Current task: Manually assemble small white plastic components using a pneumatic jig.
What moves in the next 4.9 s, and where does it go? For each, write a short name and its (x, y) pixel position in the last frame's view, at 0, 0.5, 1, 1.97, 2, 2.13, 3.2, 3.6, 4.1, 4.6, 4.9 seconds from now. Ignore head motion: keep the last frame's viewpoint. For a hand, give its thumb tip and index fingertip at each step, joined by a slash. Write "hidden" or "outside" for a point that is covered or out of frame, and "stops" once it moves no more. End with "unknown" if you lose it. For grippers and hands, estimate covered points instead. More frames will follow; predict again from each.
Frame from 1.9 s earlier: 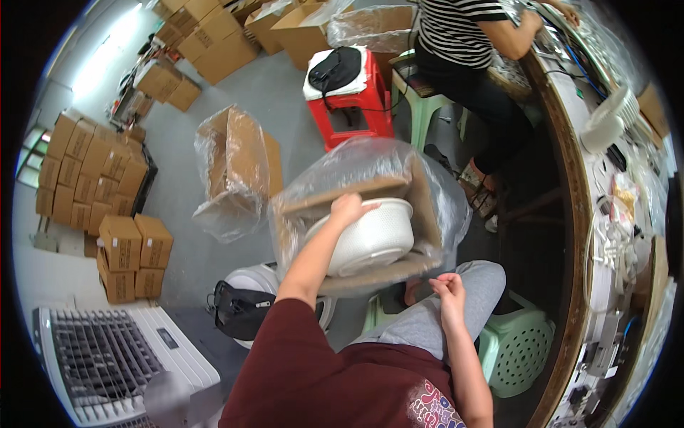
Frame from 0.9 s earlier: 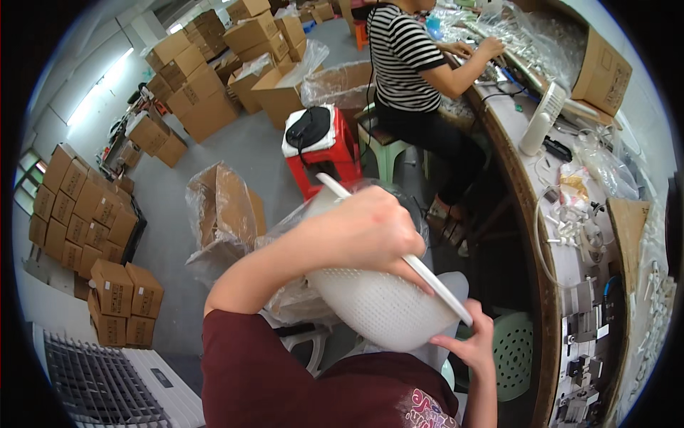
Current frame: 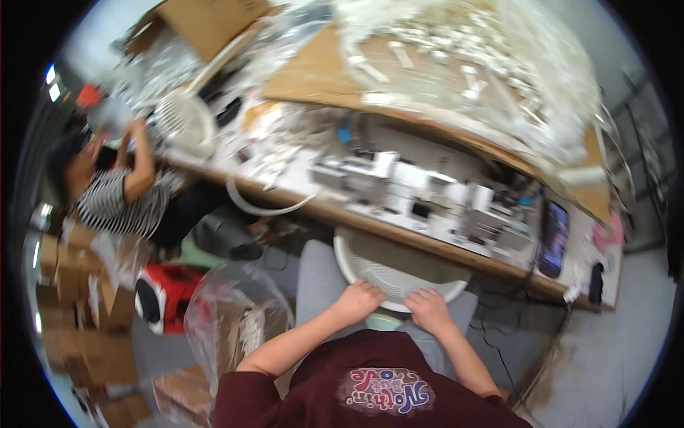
white perforated plastic basket: (399, 270) (395, 278) (412, 278) stops
white plastic stem with cap: hidden (481, 96) (481, 96) (481, 96) (481, 96) (481, 96) (481, 96) (481, 96) (459, 100) (408, 198) (419, 224)
white plastic stem with cap: hidden (484, 86) (484, 86) (484, 86) (484, 86) (484, 86) (484, 86) (484, 86) (484, 86) (484, 86) (477, 100)
left hand: (376, 304)/(377, 301) (382, 328)/(395, 313) (440, 412)/(487, 390) outside outside outside (400, 342)/(386, 314) (379, 244)/(373, 225) (397, 209)/(405, 190) (412, 234)/(408, 199) (413, 253)/(417, 232)
right hand: (412, 312)/(410, 307) (551, 283)/(553, 274) (557, 279)/(561, 263) (408, 329)/(409, 323) (409, 329)/(410, 324) (409, 329)/(411, 325) (509, 246)/(511, 238) (494, 91)/(481, 76) (468, 108)/(468, 98) (483, 133)/(478, 107) (479, 104)/(476, 98)

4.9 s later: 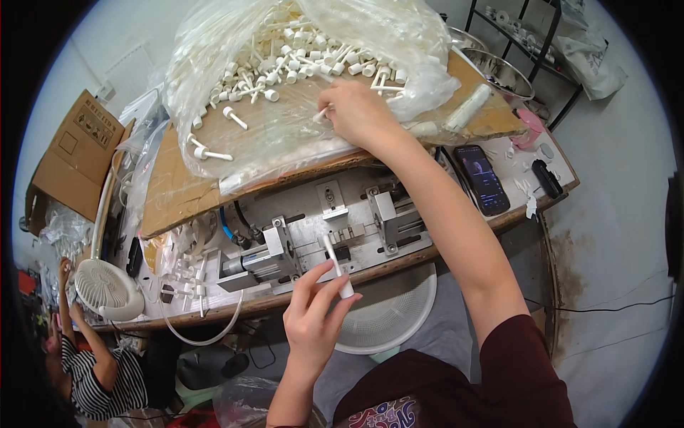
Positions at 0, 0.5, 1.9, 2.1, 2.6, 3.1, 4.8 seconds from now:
white plastic stem with cap: (339, 270) (339, 249) (321, 298) (321, 298) hidden hidden hidden
white plastic stem with cap: (323, 111) (330, 97) (326, 241) (326, 238) (328, 252) hidden hidden
white plastic stem with cap: (211, 154) (211, 154) hidden (229, 137) (250, 145) (303, 259) (340, 240)
left hand: (354, 295)/(342, 277) (350, 283)/(347, 266) (220, 140)/(230, 119) (209, 149)/(226, 129) (249, 164)/(262, 159) (314, 290)/(302, 259) (346, 279)/(346, 262)
right hand: (328, 113)/(322, 110) (324, 108)/(326, 96) (357, 280)/(351, 269) (355, 276)/(352, 270) (427, 242)/(426, 227) (509, 168)/(499, 159) (320, 112)/(305, 101)

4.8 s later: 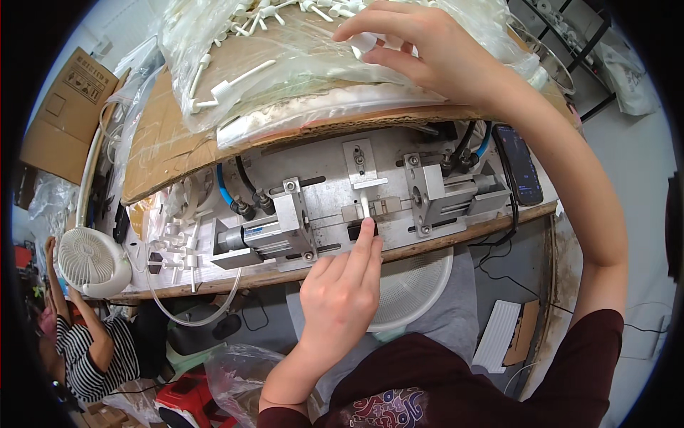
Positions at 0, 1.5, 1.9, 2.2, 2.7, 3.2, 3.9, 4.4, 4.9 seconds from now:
white plastic stem with cap: hidden (397, 271) (363, 224) (359, 217) (371, 238) hidden hidden hidden hidden
white plastic stem with cap: hidden (391, 275) (434, 223) (428, 235) (410, 269) (364, 234) (359, 219) hidden hidden
white plastic stem with cap: hidden (406, 244) (486, 231) (494, 228) (437, 260) (448, 242) (414, 235) (358, 214) (359, 214)
white plastic stem with cap: (239, 80) (239, 80) (239, 80) (239, 80) (239, 80) (239, 80) (239, 80) (239, 80) (248, 64)
left hand: (370, 261)/(372, 242) (385, 319)/(371, 285) (369, 267)/(370, 245) (365, 262)/(365, 240) (410, 321)/(409, 282) (369, 273)/(370, 248) (373, 264)/(368, 240) (223, 61)/(249, 5) (229, 78)/(231, 69)
right hand: (366, 52)/(347, 36) (396, 313)/(390, 312) (440, 264)/(478, 249) (454, 264)/(499, 242) (411, 325)/(421, 304) (432, 297)/(443, 251) (407, 277)/(418, 253) (375, 261)/(375, 254) (370, 258)/(370, 248)

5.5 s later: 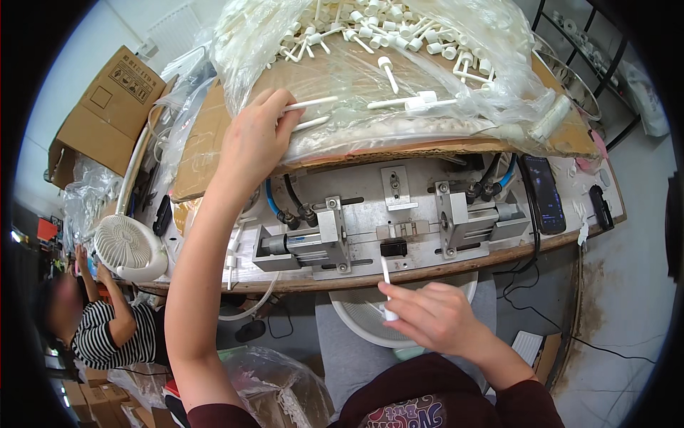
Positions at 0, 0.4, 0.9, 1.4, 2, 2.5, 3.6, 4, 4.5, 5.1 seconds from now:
white plastic stem with cap: (305, 105) (277, 69) (286, 227) (282, 269) (289, 275) (308, 274) (344, 278) (347, 271) (343, 265) (394, 241)
white plastic stem with cap: hidden (325, 125) (308, 283) (310, 316) (312, 320) (330, 329) (362, 299) (396, 253) (392, 232) hidden
white plastic stem with cap: (307, 124) (351, 160) (349, 272) (345, 293) (350, 299) (401, 324) (394, 245) hidden hidden hidden
white plastic stem with cap: hidden hidden (422, 316) (392, 238) (392, 232) (385, 289) hidden hidden hidden hidden
white plastic stem with cap: (426, 105) (426, 105) (426, 105) (426, 105) (426, 105) (426, 105) (426, 105) (426, 105) (426, 105) (408, 92)
white plastic stem with cap: (406, 101) (406, 101) (406, 101) (406, 101) (406, 101) (406, 101) (406, 101) (406, 101) (406, 101) (385, 89)
left hand: (300, 111)/(287, 112) (294, 85)/(298, 125) (297, 245)/(318, 272) (293, 278)/(311, 305) (299, 283)/(316, 310) (315, 284)/(333, 309) (323, 287)/(371, 279) (354, 284)/(362, 264) (356, 312)/(333, 261) (397, 283)/(400, 264)
right hand: (393, 323)/(397, 307) (391, 327)/(393, 298) (437, 350)/(435, 317) (395, 273)/(398, 268) (391, 275)/(395, 261) (420, 350)/(412, 315) (380, 329)/(375, 309) (405, 285)/(405, 269) (402, 279)/(404, 268) (415, 92)/(383, 82)

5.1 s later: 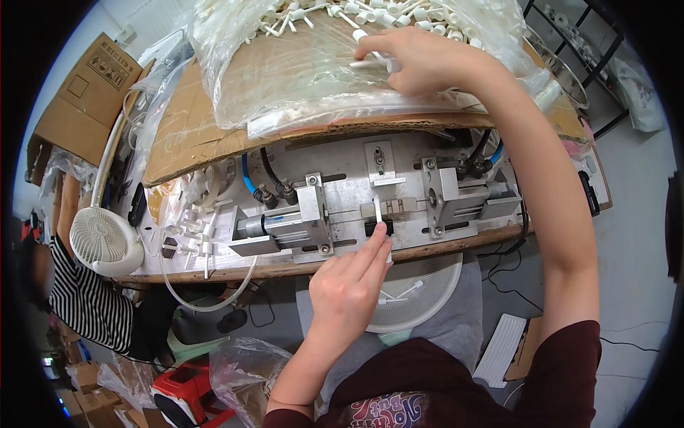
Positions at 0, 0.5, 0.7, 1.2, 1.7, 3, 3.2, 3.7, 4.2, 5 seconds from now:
white plastic stem with cap: (395, 66) (370, 54) (382, 46) (415, 302) (386, 250) hidden hidden hidden hidden hidden
white plastic stem with cap: (372, 63) (430, 36) (468, 73) (450, 232) (470, 233) (378, 215) (378, 211) (385, 231) hidden hidden
white plastic stem with cap: (364, 42) (412, 29) (455, 36) (432, 224) (463, 204) (465, 224) (468, 226) (422, 227) (379, 210) (376, 301)
left hand: (383, 264)/(386, 244) (383, 255)/(386, 235) (399, 272)/(380, 214) (392, 351)/(385, 264) (386, 294)/(393, 265) (386, 261)/(387, 241) (386, 258)/(386, 238) (387, 278)/(387, 257) (364, 359)/(357, 334) outside
right hand: (403, 67)/(369, 56) (412, 43)/(405, 30) (438, 40)/(427, 34) (422, 250)/(409, 237) (453, 213)/(438, 195) (489, 250)/(469, 225) (481, 254)/(472, 222) (414, 271)/(428, 246) (382, 254)/(386, 241) (378, 324)/(378, 312)

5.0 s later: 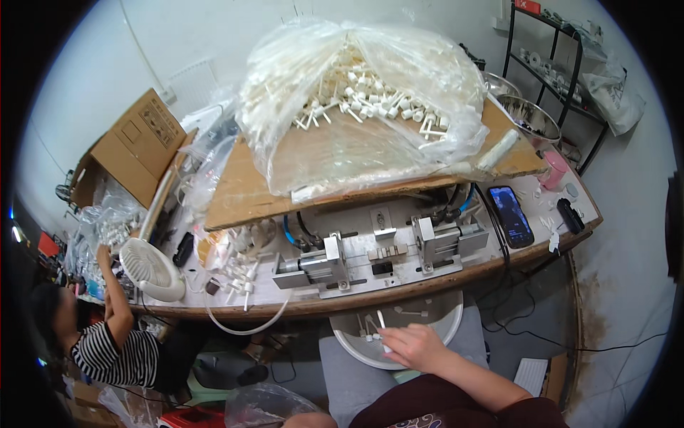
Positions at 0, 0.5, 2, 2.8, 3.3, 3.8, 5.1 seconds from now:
large clear bag of white parts: (361, 102) (361, 102) (342, 90) (328, 94) (328, 103) (341, 102) (355, 108)
right hand: (388, 355)/(387, 343) outside (361, 37)/(351, 20) (327, 57)/(322, 54) (340, 88)/(330, 91) (421, 41)/(417, 28) (442, 81)/(452, 63)

